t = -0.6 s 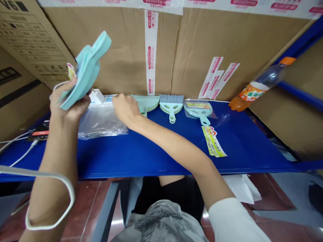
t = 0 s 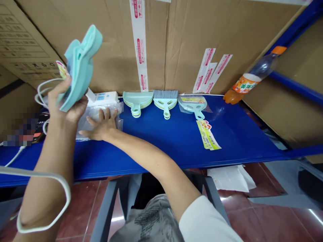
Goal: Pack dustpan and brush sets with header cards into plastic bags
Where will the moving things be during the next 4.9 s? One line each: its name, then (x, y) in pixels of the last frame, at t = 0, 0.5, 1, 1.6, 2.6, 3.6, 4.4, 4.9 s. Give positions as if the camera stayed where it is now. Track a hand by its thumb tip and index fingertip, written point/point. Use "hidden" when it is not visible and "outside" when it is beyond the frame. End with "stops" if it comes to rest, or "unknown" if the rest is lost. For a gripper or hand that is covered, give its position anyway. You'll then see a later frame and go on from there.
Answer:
mint green dustpan: (80, 73) (88, 77) (145, 122) (144, 113) (143, 114) (120, 92) (139, 98) (138, 99)
mint hand brush with grey bristles: (76, 69) (85, 73) (147, 122) (145, 111) (146, 112) (174, 87) (165, 99) (165, 99)
yellow-green header card: (63, 70) (62, 78) (133, 115) (208, 134) (207, 130) stops
clear plastic bag: (103, 118) (82, 120) stops
left hand: (70, 79)/(69, 78) (85, 79)/(82, 80) (143, 119)/(139, 106) (138, 104)/(138, 104) (142, 110)/(139, 105) (116, 93)/(119, 86) (145, 102)/(142, 102) (139, 114)/(137, 112)
right hand: (80, 135)/(89, 118) (137, 76)/(130, 73) (138, 102)/(137, 95) (209, 127)/(209, 122) (156, 128)/(155, 122) (174, 98)/(174, 95) (161, 114)/(161, 108) (165, 117)/(165, 116)

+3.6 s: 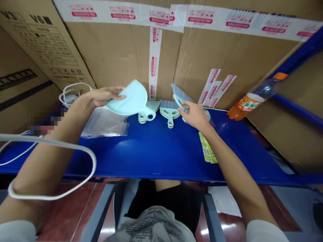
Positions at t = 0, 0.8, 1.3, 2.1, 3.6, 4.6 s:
mint green dustpan: (131, 99) (147, 106) stops
mint hand brush with grey bristles: (181, 99) (171, 110) stops
mint green dustpan: (206, 115) (206, 115) (206, 115) (206, 115) (196, 117) (216, 84)
mint hand brush with grey bristles: (198, 118) (198, 118) (198, 118) (198, 118) (196, 118) (217, 84)
yellow-green header card: (197, 112) (197, 112) (197, 112) (197, 112) (195, 112) (204, 80)
clear plastic bag: (208, 118) (208, 118) (208, 118) (208, 118) (197, 116) (216, 86)
left hand: (128, 100)/(131, 94) (153, 110)/(149, 110) (146, 120)/(143, 118) (144, 118)/(143, 117) (148, 115)/(143, 111) (143, 109)/(142, 109)
right hand: (179, 109)/(180, 107) (166, 122)/(166, 117) (169, 126)/(169, 124) (171, 126)/(172, 129) (194, 122)/(203, 115) (229, 95)/(239, 94)

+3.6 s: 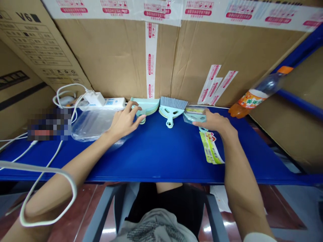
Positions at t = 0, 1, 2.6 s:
mint green dustpan: (196, 116) (217, 80) (148, 117)
mint hand brush with grey bristles: (196, 117) (217, 80) (152, 115)
yellow-green header card: (195, 110) (204, 76) (139, 111)
clear plastic bag: (197, 115) (217, 82) (162, 129)
left hand: (145, 115)/(141, 111) (140, 109)/(139, 109) (141, 109)/(136, 100)
right hand: (194, 121)/(203, 114) (232, 92)/(243, 90) (178, 108)/(178, 115)

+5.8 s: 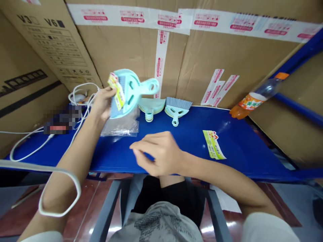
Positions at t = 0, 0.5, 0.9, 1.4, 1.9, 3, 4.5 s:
mint green dustpan: (127, 92) (161, 130) (162, 129) (158, 121) (159, 121) (156, 132) (151, 105)
mint hand brush with grey bristles: (126, 91) (163, 130) (164, 129) (160, 121) (160, 121) (159, 132) (177, 107)
yellow-green header card: (117, 91) (161, 126) (164, 123) (217, 142) (213, 144) (212, 140) (212, 140)
left hand: (121, 89)/(119, 88) (162, 119)/(152, 110) (162, 120)/(152, 111) (157, 114)/(147, 108) (156, 113)/(146, 108) (161, 123)/(154, 117) (150, 97)/(147, 98)
right hand: (135, 147)/(132, 151) (162, 110)/(163, 112) (161, 108)/(164, 109) (211, 135)/(211, 129) (202, 138)/(208, 128) (172, 144)/(166, 144) (170, 122)/(171, 115)

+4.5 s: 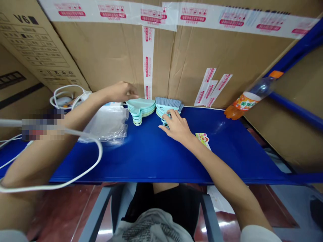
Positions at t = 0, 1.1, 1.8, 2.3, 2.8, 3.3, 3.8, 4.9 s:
left hand: (138, 98)/(137, 99) (150, 126)/(149, 128) (140, 115)/(141, 115) (141, 125)/(140, 112) (141, 125)/(141, 112) (143, 122)/(141, 111) (145, 120)/(139, 110) (134, 108)/(132, 102)
right hand: (160, 125)/(162, 117) (163, 126)/(163, 123) (168, 126)/(167, 126) (168, 126)/(167, 128) (166, 126)/(165, 124) (160, 127)/(165, 127) (161, 124)/(165, 120) (44, 239)/outside

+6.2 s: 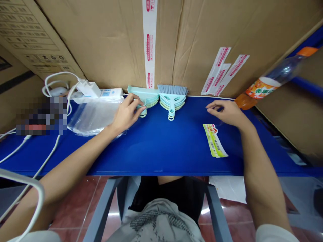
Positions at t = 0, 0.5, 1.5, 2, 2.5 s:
left hand: (145, 106)/(143, 106) (141, 101)/(139, 102) (144, 103)/(142, 105) (143, 103)/(142, 103) (147, 106)/(142, 105)
right hand: (207, 109)/(205, 109) (205, 122)/(210, 124) (202, 128)/(207, 121) (202, 127)/(207, 122) (200, 108)/(201, 107)

